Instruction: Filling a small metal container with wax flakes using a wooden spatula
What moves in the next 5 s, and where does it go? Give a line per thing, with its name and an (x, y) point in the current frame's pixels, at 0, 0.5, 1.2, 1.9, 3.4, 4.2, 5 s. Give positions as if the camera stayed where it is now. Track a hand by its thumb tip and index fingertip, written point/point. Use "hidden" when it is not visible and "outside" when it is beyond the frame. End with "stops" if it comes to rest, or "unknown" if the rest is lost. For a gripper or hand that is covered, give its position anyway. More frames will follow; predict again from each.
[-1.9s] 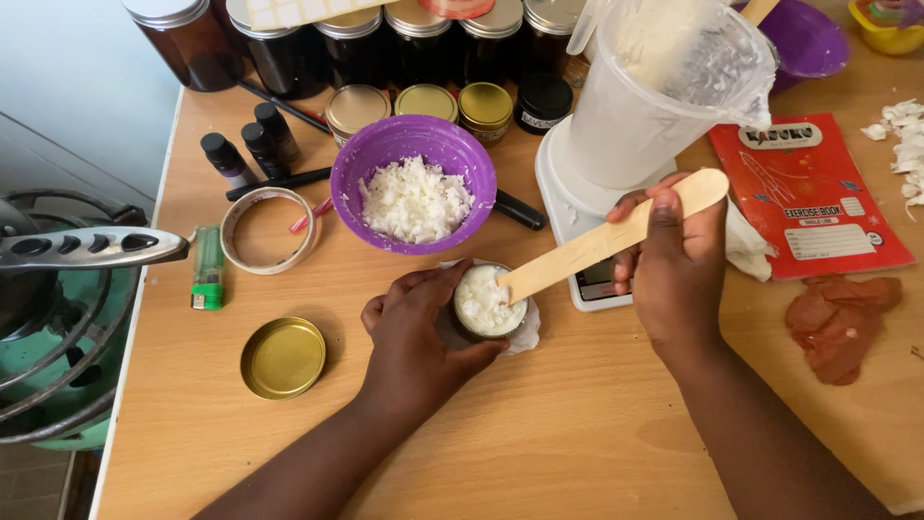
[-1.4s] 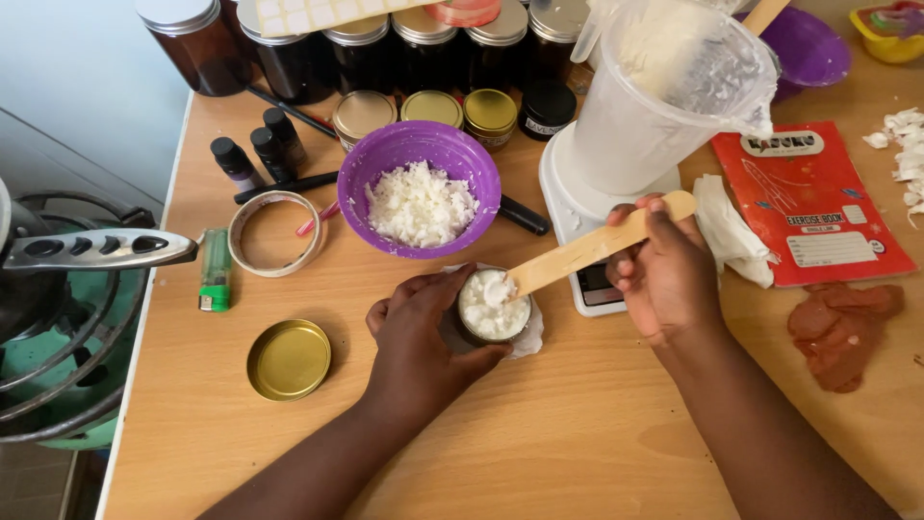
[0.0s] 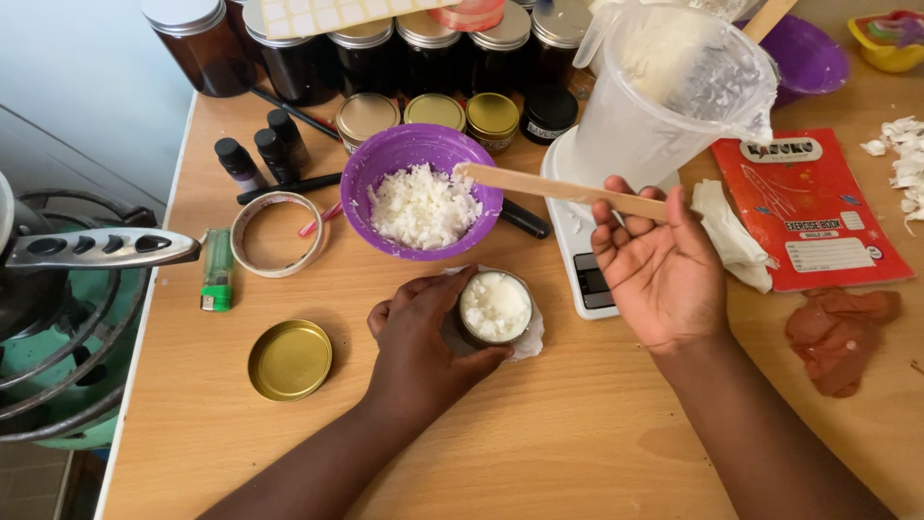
wooden spatula: (575, 194) (637, 242) (610, 264) (641, 249) (630, 262) (642, 268) (666, 253)
right hand: (675, 192)/(650, 198) (739, 202)/(700, 215) (694, 235)/(661, 247) (725, 225)/(689, 228) (703, 255)/(677, 238) (721, 257)/(688, 242) (739, 222)/(734, 195)

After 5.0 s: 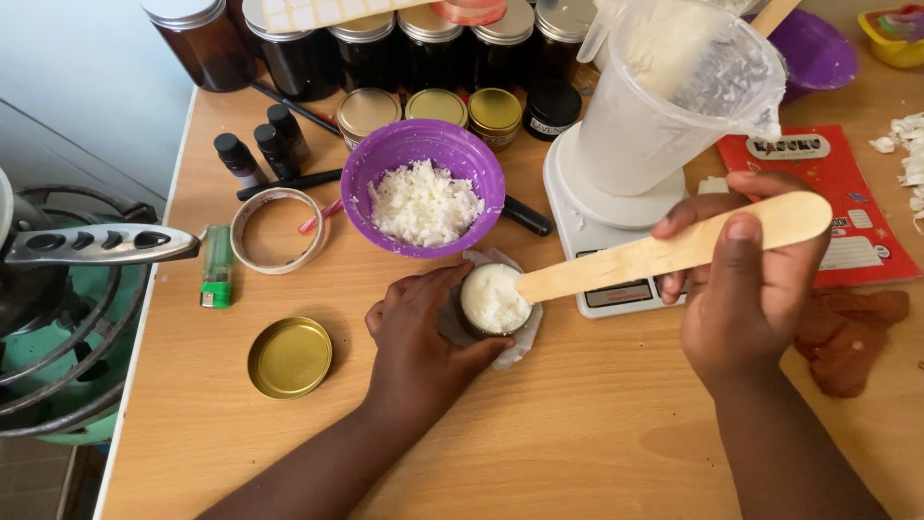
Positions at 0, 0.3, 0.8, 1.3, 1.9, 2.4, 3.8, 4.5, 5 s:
wooden spatula: (670, 251) (662, 253) (621, 253) (603, 254) (585, 200) (571, 205) (631, 277) (622, 256) (658, 255)
right hand: (745, 220)/(740, 192) (719, 215)/(727, 197) (674, 216)/(675, 211) (658, 213)/(652, 209) (657, 205)/(655, 190) (659, 205)/(641, 212) (701, 266)/(675, 216) (697, 238)/(669, 209) (720, 214)/(694, 199)

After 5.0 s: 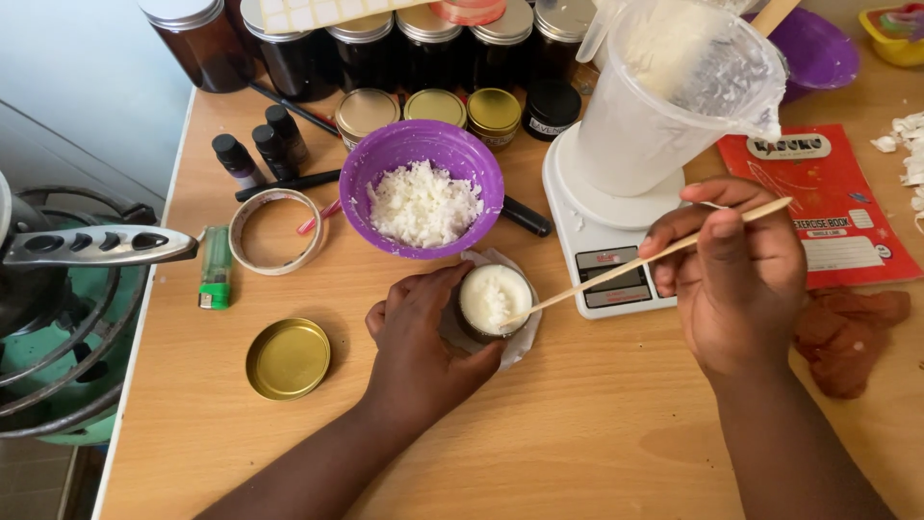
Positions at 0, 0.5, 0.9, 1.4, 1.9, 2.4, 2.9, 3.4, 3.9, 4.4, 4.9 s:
wooden spatula: (658, 256) (655, 241) (642, 233) (636, 224) (650, 243) (609, 247) (605, 247) (581, 213) (624, 235) (637, 270) (650, 246)
right hand: (721, 214)/(695, 199) (747, 205)/(717, 192) (710, 208)/(706, 206) (709, 188)/(699, 195) (710, 198)/(716, 201) (663, 201)/(663, 208) (661, 203)/(661, 215) (678, 194)/(647, 211) (737, 211)/(705, 211) (718, 252)/(689, 240) (728, 242)/(690, 218)

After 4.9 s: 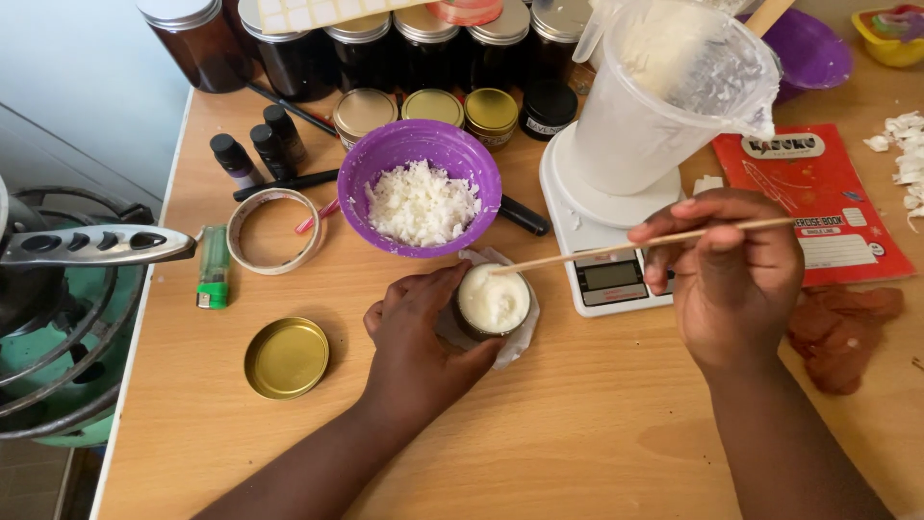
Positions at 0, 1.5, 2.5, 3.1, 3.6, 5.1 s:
wooden spatula: (645, 243) (597, 252) (592, 252) (580, 197) (575, 196) (636, 237)
left hand: (503, 342)/(470, 269) (488, 331)/(468, 265) (462, 293)/(475, 263) (515, 347)/(468, 266) (509, 344)/(467, 268) (505, 344)/(473, 271)
right hand: (722, 238)/(685, 215) (667, 208)/(653, 207) (660, 208)/(640, 210) (689, 189)/(645, 190) (691, 195)/(653, 197) (719, 197)/(703, 197)

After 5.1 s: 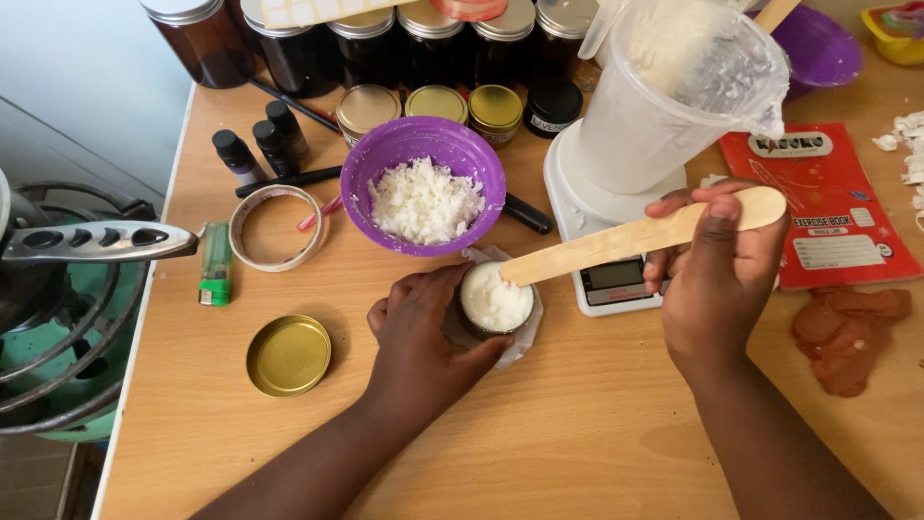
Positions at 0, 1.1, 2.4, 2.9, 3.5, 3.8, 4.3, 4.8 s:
wooden spatula: (642, 237) (582, 233) (633, 239) (609, 235) (635, 238) (660, 248) (653, 236) (612, 233)
right hand: (728, 196)/(711, 197) (654, 188)/(639, 198) (713, 199)/(695, 200) (687, 188)/(665, 197) (728, 191)/(700, 199) (746, 209)/(724, 210) (737, 199)/(719, 198) (688, 182)/(668, 191)

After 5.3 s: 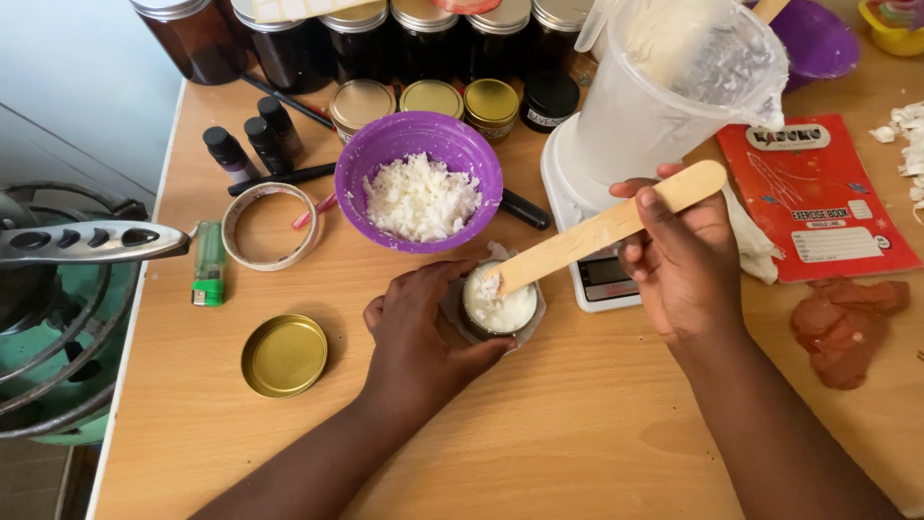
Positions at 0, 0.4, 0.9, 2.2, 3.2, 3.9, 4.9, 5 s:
wooden spatula: (608, 227) (654, 219) (655, 223) (664, 225) (632, 224) (595, 228) (608, 223) (602, 222)
right hand: (647, 193)/(666, 180) (692, 194)/(691, 190) (684, 199)/(695, 196) (705, 197)/(706, 190) (671, 196)/(671, 197) (633, 193)/(627, 193) (651, 192)/(648, 196) (639, 192)/(639, 194)

